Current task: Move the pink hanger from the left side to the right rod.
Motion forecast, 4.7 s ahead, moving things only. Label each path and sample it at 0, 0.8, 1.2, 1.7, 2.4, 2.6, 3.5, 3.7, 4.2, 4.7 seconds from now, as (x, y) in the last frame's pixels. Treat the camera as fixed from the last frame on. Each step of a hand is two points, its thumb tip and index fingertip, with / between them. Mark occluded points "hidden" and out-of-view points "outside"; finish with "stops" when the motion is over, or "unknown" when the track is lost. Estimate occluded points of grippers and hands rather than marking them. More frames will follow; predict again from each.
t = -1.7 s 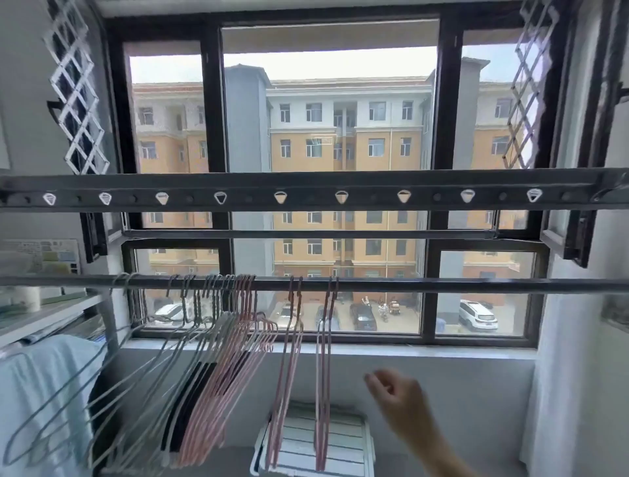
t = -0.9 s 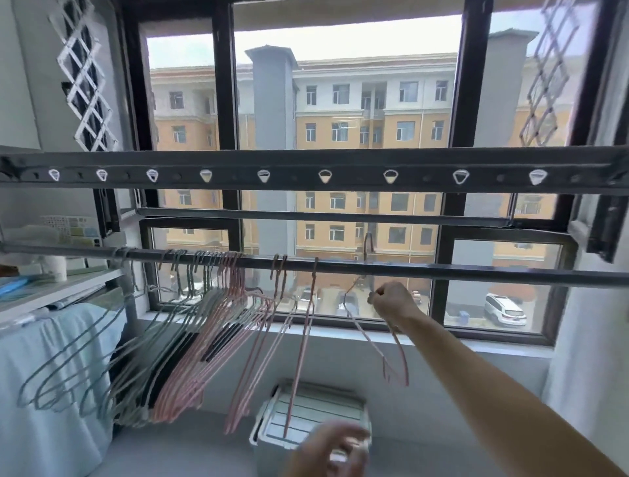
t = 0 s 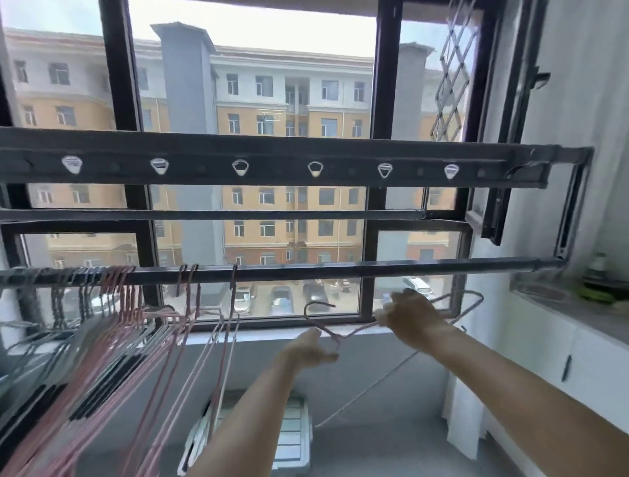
pink wire hanger: (378, 354) (408, 400) (484, 361) (539, 342) (549, 347) stops
pink wire hanger: (224, 369) (224, 369) (224, 369) (224, 369) (224, 369) (226, 384) (337, 361) (392, 367) (522, 342) (519, 334)
left hand: (339, 356)/(323, 339) (408, 323)/(410, 342) (470, 291)/(467, 311) (448, 292)/(445, 309) (361, 289)/(355, 299) (247, 309)/(231, 305) (316, 336)/(320, 338) (352, 323)/(357, 325) (445, 328)/(434, 300) (406, 324)/(395, 299)
right hand: (399, 308)/(387, 313) (407, 359)/(403, 337) (463, 305)/(469, 326) (532, 315)/(537, 333) (417, 297)/(443, 270) (343, 322)/(355, 286) (374, 368)/(386, 339) (422, 356)/(429, 368) (536, 316)/(546, 340) (510, 312)/(511, 323)

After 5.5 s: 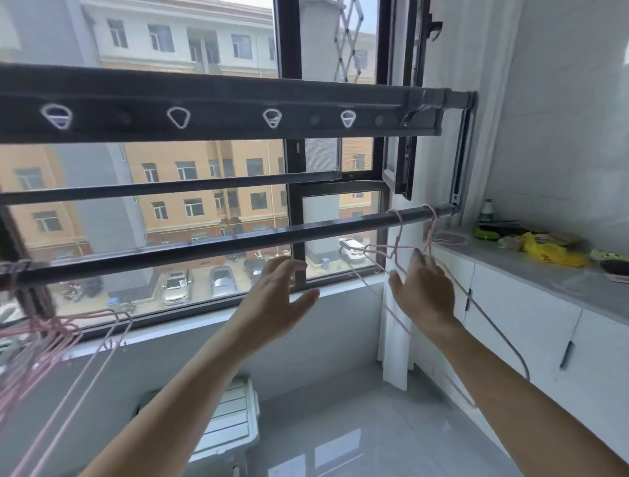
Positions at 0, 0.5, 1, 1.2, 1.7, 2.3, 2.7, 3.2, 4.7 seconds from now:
pink wire hanger: hidden (31, 430) (75, 382) (129, 366) (255, 394) (353, 345) (383, 315) (382, 321) (380, 325)
pink wire hanger: outside outside outside outside outside outside outside outside (74, 383)
left hand: (319, 287)/(309, 260) (69, 331)/(49, 315) (81, 305)/(93, 301) (146, 301)/(150, 306) (244, 343)/(245, 345) (301, 291)/(300, 267) (317, 290)/(312, 261) (311, 305)/(308, 290) (112, 308)/(116, 313)
right hand: (396, 268)/(413, 255) (242, 312)/(243, 299) (239, 323)/(238, 323) (255, 325)/(256, 326) (288, 357)/(288, 337) (351, 286)/(351, 300) (381, 258)/(380, 270) (383, 270)/(379, 282) (227, 349)/(250, 316)

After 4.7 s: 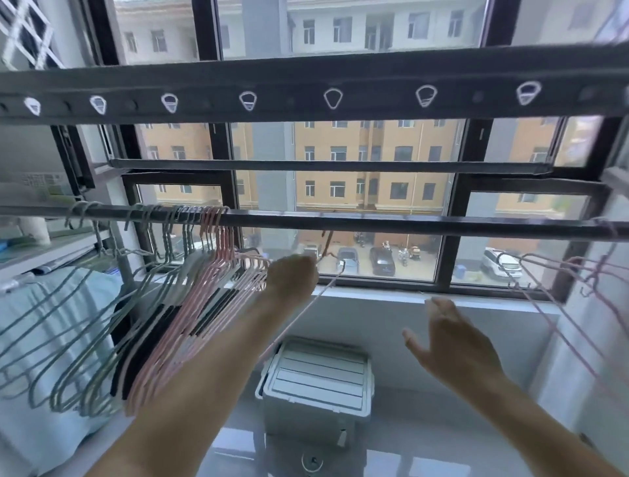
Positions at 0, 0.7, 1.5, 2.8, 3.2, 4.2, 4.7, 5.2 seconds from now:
pink wire hanger: (300, 310) (423, 355) (547, 359) (546, 366) stops
pink wire hanger: hidden (207, 328) (207, 328) (207, 328) (191, 323) (301, 299) (353, 328) (436, 379)
left hand: (308, 261)/(309, 265) (386, 295)/(391, 296) (510, 259)/(516, 241) (425, 269)/(419, 245) (223, 270)/(215, 254) (291, 263)/(300, 254) (341, 297)/(358, 295) (415, 281)/(418, 282)
right hand: (402, 326)/(425, 303) (441, 355)/(445, 345) (543, 279)/(525, 294) (455, 278)/(483, 252) (322, 300)/(338, 270) (352, 325)/(364, 294) (390, 334)/(414, 309) (445, 304)/(439, 335)

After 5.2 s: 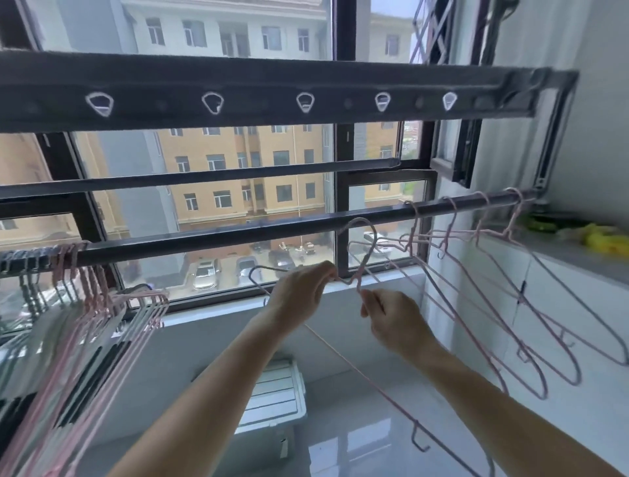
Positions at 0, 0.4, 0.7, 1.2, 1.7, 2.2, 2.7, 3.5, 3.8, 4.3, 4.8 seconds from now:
pink wire hanger: (369, 354) (395, 326) (395, 342) (401, 335) (389, 313) stops
pink wire hanger: hidden hidden hidden (86, 392) (86, 392) (105, 367) (187, 351) (350, 364) (369, 345) (349, 345) (349, 342)
left hand: (332, 273)/(334, 273) (357, 254)/(359, 238) (365, 255)/(373, 255) (363, 265)/(357, 254) (185, 278)/(177, 271) (80, 323)/(97, 308) (184, 311)/(198, 298) (295, 288)/(302, 289) (301, 253)/(309, 253) (319, 257)/(321, 243) (305, 270)/(298, 255)
right hand: (362, 287)/(363, 315) (374, 249)/(374, 275) (369, 269)/(369, 290) (376, 257)/(384, 278) (259, 290)/(286, 261) (200, 348)/(217, 305) (274, 338)/(288, 300) (352, 335)/(346, 348) (343, 279)/(335, 294) (336, 280)/(331, 298) (317, 292)/(340, 288)

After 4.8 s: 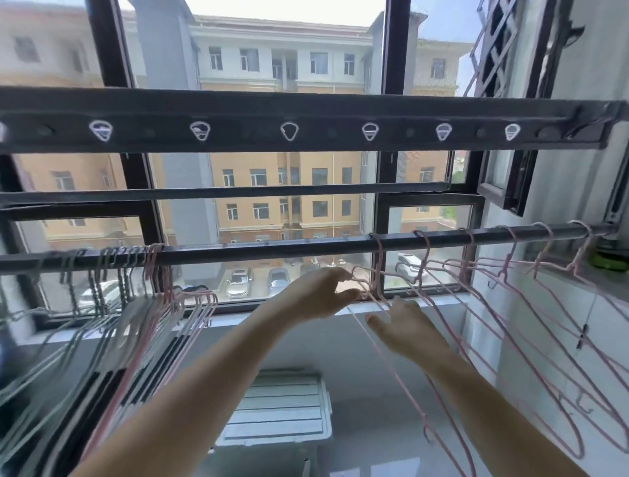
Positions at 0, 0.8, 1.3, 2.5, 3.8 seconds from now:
pink wire hanger: (403, 364) (366, 361) stops
pink wire hanger: (147, 369) (141, 380) (210, 343) (311, 418) (354, 376)
left hand: (358, 287)/(352, 273) (149, 307)/(160, 301) (213, 281)/(222, 272) (289, 367)/(291, 373) (331, 299)/(338, 275)
right hand: (368, 311)/(390, 309) (226, 354)/(253, 320) (260, 371)/(279, 345) (332, 397)/(339, 416) (346, 306)/(343, 322)

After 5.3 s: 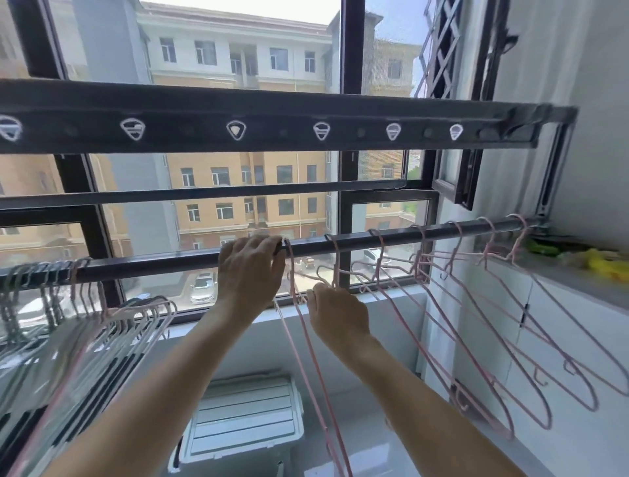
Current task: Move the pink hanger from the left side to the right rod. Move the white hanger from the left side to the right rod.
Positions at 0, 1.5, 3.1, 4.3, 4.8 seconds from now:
pink wire hanger: (369, 349) hidden (412, 359) hidden hidden
pink wire hanger: (84, 388) (84, 388) (269, 441) hidden hidden

